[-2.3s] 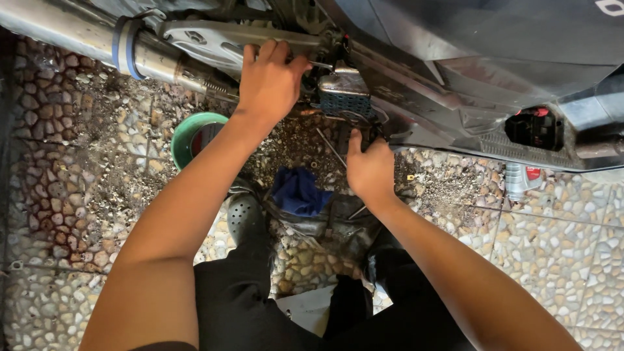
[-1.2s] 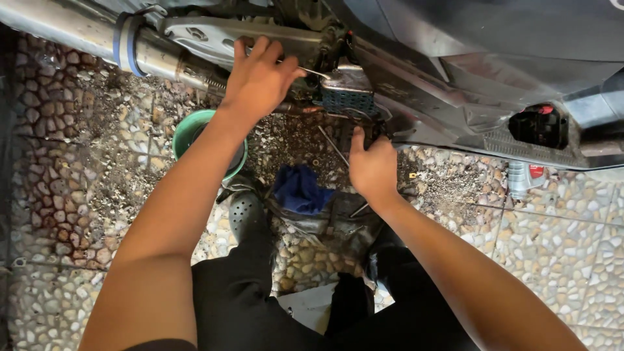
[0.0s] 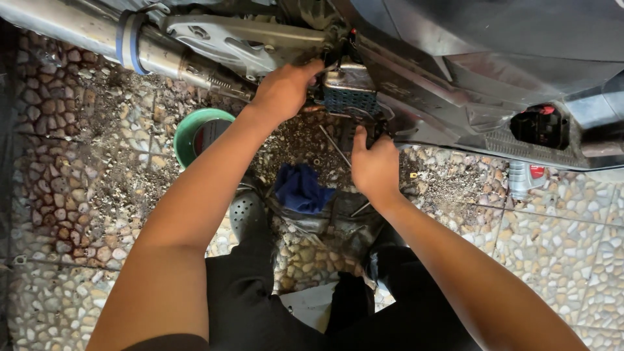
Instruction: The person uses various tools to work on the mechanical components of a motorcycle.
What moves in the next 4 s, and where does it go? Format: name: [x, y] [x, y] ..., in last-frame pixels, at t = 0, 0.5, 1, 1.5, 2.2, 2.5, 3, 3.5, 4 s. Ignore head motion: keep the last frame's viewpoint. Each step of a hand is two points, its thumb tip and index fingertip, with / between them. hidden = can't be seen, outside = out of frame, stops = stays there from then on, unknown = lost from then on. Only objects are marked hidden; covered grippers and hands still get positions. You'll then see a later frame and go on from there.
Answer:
metal wrench: [312, 75] [304, 69] [311, 57] [315, 74] [304, 70] [309, 58] [309, 58] [315, 73] [311, 73]
left hand: [299, 87]/[323, 66] [300, 78]/[298, 69] [316, 61]/[306, 55] [303, 87]/[324, 67] [291, 78]/[301, 68] [303, 67]/[307, 57] [309, 62]/[304, 57] [295, 83]/[320, 65] [305, 78]/[305, 72]

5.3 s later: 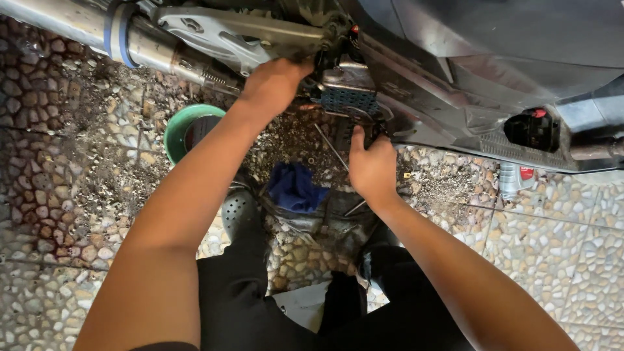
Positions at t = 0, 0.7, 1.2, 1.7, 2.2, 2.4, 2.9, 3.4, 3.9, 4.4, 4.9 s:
left hand: [289, 76]/[310, 68] [298, 69]/[288, 65] [307, 59]/[297, 57] [292, 82]/[314, 67] [298, 81]/[311, 68] [302, 80]/[315, 65] [313, 80]/[323, 66] [306, 82]/[314, 77] [312, 70]/[306, 69] [305, 70]/[313, 67] [299, 75]/[310, 70]

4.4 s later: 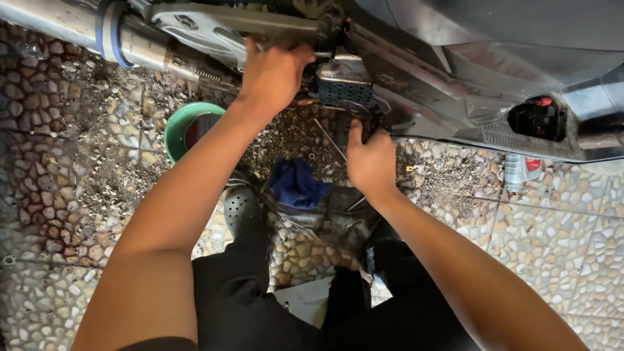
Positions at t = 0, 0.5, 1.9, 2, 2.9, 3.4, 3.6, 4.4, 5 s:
metal wrench: [306, 55] [304, 63] [302, 51] [301, 51] [312, 63] [307, 61] [305, 47] [308, 73] [305, 46]
left hand: [301, 62]/[309, 59] [294, 67]/[305, 62] [294, 64]/[313, 50] [294, 63]/[309, 49] [309, 68]/[315, 63] [293, 69]/[305, 61] [295, 58]/[302, 50] [292, 77]/[309, 71] [298, 52]/[306, 45]

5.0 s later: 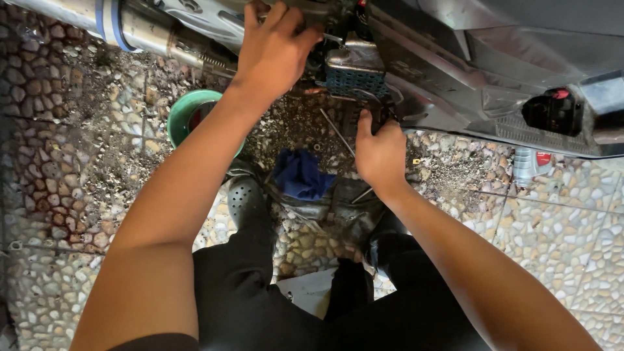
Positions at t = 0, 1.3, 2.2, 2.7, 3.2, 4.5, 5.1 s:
metal wrench: [314, 33] [319, 55] [316, 40] [319, 57] [318, 54] [318, 47] [315, 36]
left hand: [307, 40]/[315, 33] [312, 60]/[320, 55] [308, 46]/[305, 41] [317, 61]/[319, 57] [310, 58]/[307, 52] [301, 52]/[306, 49] [304, 44]/[299, 40]

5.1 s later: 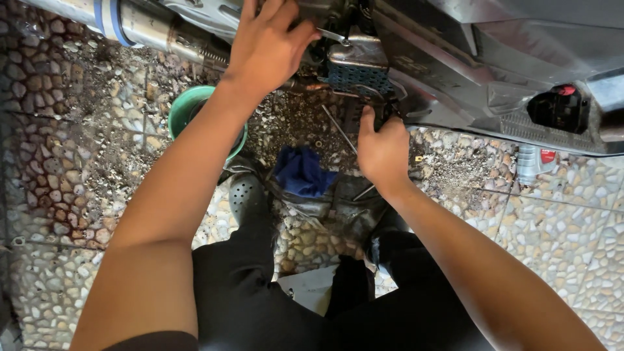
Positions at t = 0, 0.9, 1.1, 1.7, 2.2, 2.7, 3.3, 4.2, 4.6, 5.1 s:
metal wrench: [317, 31] [321, 52] [317, 55] [314, 31] [315, 29] [320, 50] [315, 63] [287, 137] [297, 134] [309, 131]
left hand: [306, 39]/[300, 35] [315, 59]/[320, 53] [299, 61]/[309, 58] [301, 36]/[298, 34] [306, 35]/[304, 33] [311, 57]/[314, 53] [301, 71]/[309, 66] [278, 139]/[269, 142] [296, 152]/[298, 153] [307, 133]/[299, 136]
right hand: [367, 107]/[375, 127] [368, 107]/[377, 125] [369, 108]/[376, 124] [369, 107]/[376, 124] [367, 106]/[375, 126] [367, 106]/[371, 132] [362, 106]/[372, 128] [346, 111]/[369, 117] [354, 150]/[379, 140] [364, 118]/[356, 131]

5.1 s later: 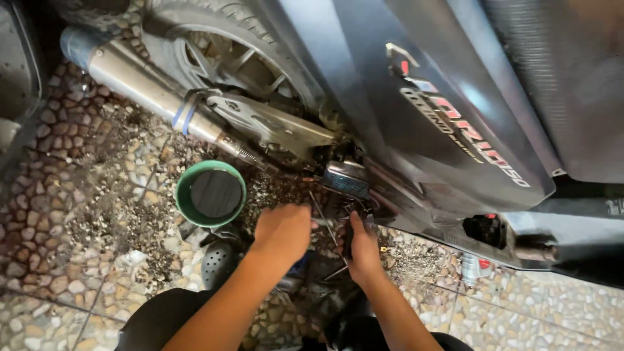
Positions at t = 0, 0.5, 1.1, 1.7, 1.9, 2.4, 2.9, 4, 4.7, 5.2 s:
metal wrench: [312, 223] [310, 204] [326, 244] [347, 234] [354, 231] [400, 210] [390, 209] [374, 221] [362, 249] [327, 191]
left hand: [310, 225]/[303, 225] [294, 212]/[294, 210] [317, 247]/[312, 243] [327, 240]/[329, 238] [325, 242]/[331, 238] [318, 234]/[316, 225] [320, 237]/[318, 222] [320, 239]/[313, 232] [356, 255]/[357, 244] [322, 195]/[323, 192]
right hand: [354, 214]/[347, 224] [340, 225]/[353, 225] [345, 252]/[357, 228] [374, 234]/[371, 228] [383, 229]/[385, 225] [426, 231]/[435, 234] [407, 233]/[418, 232] [393, 235]/[398, 229] [370, 257]/[369, 244] [343, 221]/[363, 216]

